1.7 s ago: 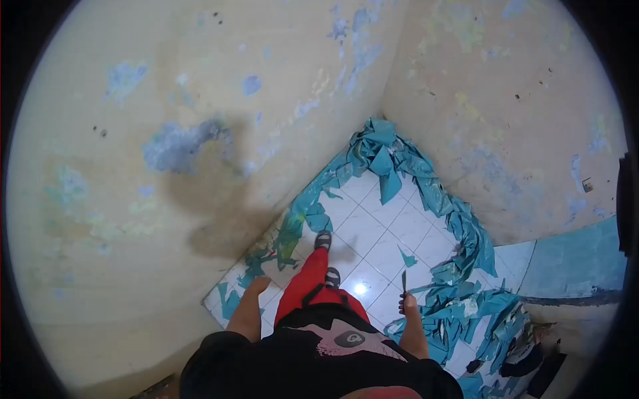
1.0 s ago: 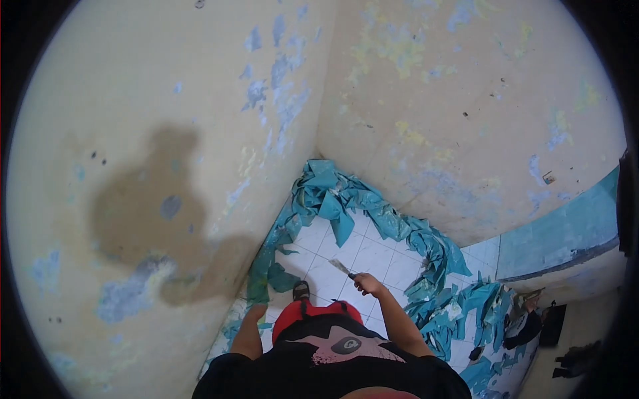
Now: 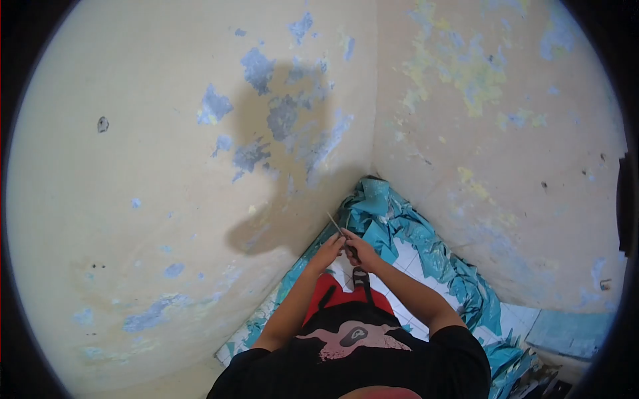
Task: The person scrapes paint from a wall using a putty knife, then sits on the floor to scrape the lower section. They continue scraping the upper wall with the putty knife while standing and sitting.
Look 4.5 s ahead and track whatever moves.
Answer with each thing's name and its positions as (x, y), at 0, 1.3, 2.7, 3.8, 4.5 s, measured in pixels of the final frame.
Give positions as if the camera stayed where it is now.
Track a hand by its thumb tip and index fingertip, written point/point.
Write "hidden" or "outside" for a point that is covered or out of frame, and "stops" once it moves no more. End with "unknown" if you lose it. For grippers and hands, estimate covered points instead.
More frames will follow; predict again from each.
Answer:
putty knife with black handle: (339, 230) (332, 151) (426, 255) (447, 314) (484, 319)
left hand: (342, 237)/(345, 233) (337, 157)/(336, 155) (324, 282)/(322, 285) (333, 331)/(332, 330) (398, 365)/(391, 363)
right hand: (351, 242)/(344, 231) (340, 157)/(336, 160) (425, 260)/(427, 261) (447, 318)/(445, 323) (485, 320)/(484, 324)

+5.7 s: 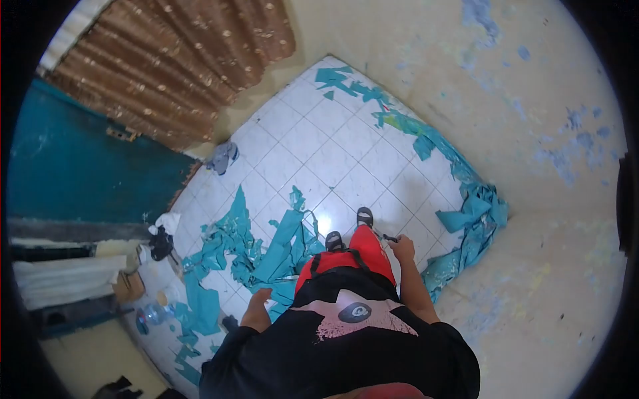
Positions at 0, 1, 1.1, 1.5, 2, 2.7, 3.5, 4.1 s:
putty knife with black handle: (386, 237) (347, 108) (339, 96) (324, 87) (325, 66) (367, 43) outside outside
left hand: (272, 296)/(273, 294) (278, 185)/(278, 192) (279, 189)/(283, 193) (264, 138)/(263, 147) (277, 59)/(278, 64) (293, 40)/(294, 46) (312, 11)/(316, 18) (311, 26)/(311, 33)
right hand: (389, 242)/(396, 241) (363, 104)/(365, 108) (360, 91)/(360, 94) (343, 82)/(342, 86) (324, 71)/(323, 75) (364, 44)/(363, 51) outside outside/(416, 0)

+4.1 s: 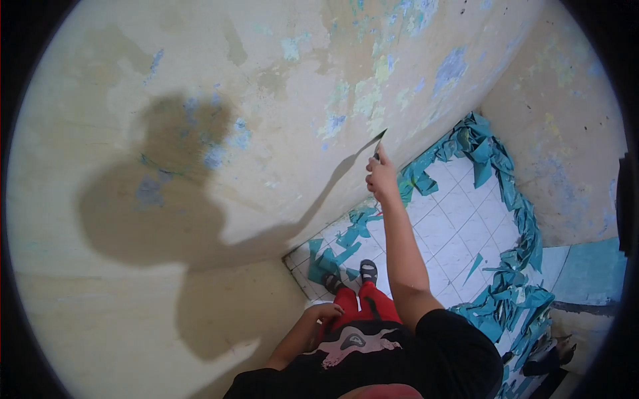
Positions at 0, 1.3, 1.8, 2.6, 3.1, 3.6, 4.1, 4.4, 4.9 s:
putty knife with black handle: (378, 147) (383, 148) (380, 145) (396, 134) (388, 141) (382, 141) (381, 144) (400, 129) (360, 289)
left hand: (341, 316)/(343, 314) (323, 305)/(323, 306) (321, 300)/(322, 300) (317, 314)/(319, 310) (308, 300)/(311, 303) (312, 316)/(314, 313) (307, 314)/(310, 313) (309, 321)/(312, 320) (331, 323)/(330, 323)
right hand: (372, 160)/(378, 146) (378, 160)/(378, 146) (380, 161)/(382, 143) (388, 151)/(395, 133) (382, 158)/(389, 135) (376, 162)/(385, 142) (378, 164)/(384, 139) (391, 142)/(401, 123) (372, 300)/(375, 297)

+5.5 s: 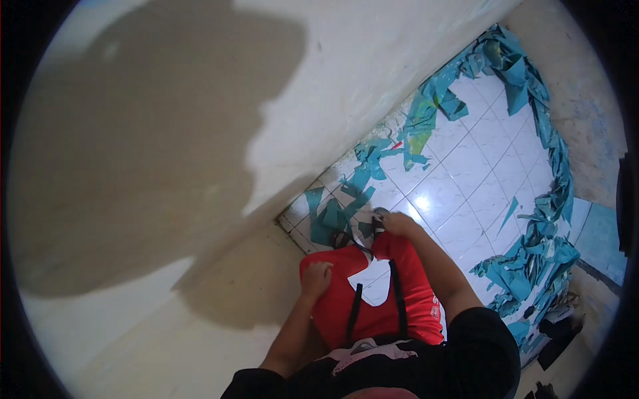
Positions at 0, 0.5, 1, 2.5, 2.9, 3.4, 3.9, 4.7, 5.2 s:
putty knife with black handle: (378, 218) (331, 175) (330, 183) (328, 182) (346, 190) (368, 189) stops
left hand: (330, 270)/(331, 266) (305, 210)/(304, 207) (290, 185)/(289, 194) (317, 217)/(315, 217) (316, 198)/(313, 198) (323, 165)/(324, 165) stops
right hand: (386, 223)/(380, 217) (333, 183)/(331, 178) (334, 195)/(331, 181) (332, 189)/(328, 181) (352, 195)/(349, 190) (376, 198)/(373, 188) stops

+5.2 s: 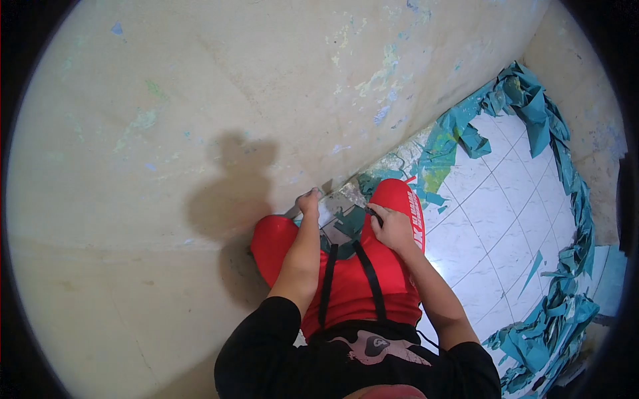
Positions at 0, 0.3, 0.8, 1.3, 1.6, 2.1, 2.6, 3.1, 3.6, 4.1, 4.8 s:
putty knife with black handle: (363, 204) (365, 204) (365, 205) (362, 206) (362, 206) (363, 204) (356, 202) (349, 201) (320, 203) stops
left hand: (316, 188)/(314, 188) (317, 189)/(315, 187) (314, 193)/(315, 194) (316, 187)/(314, 186) (314, 188)/(316, 192) (315, 188)/(314, 192) (314, 186)/(317, 191) (316, 188)/(318, 189) (309, 197)/(320, 199) (311, 196)/(314, 199) (316, 198)/(319, 200)

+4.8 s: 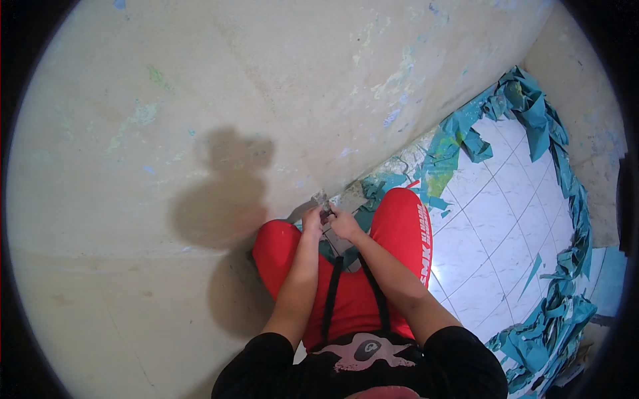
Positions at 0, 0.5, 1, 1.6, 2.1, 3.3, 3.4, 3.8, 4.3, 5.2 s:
putty knife with black handle: (324, 206) (358, 201) (362, 200) (362, 202) (358, 198) (357, 179) (348, 178) (338, 166) (350, 158) (341, 163)
left hand: (320, 203)/(323, 205) (319, 190)/(323, 193) (321, 190)/(323, 191) (350, 234)/(345, 240) (322, 241)/(321, 236) (338, 191)/(342, 188) (336, 176)/(342, 174) (337, 163)/(341, 172) (351, 156)/(352, 167) (341, 161)/(344, 172)
right hand: (331, 215)/(329, 202) (368, 220)/(365, 200) (372, 219)/(368, 199) (370, 218)/(366, 197) (366, 213)/(362, 195) (365, 195)/(359, 199) (358, 196)/(351, 198) (339, 190)/(330, 189) (357, 184)/(346, 192) (345, 189)/(335, 193)

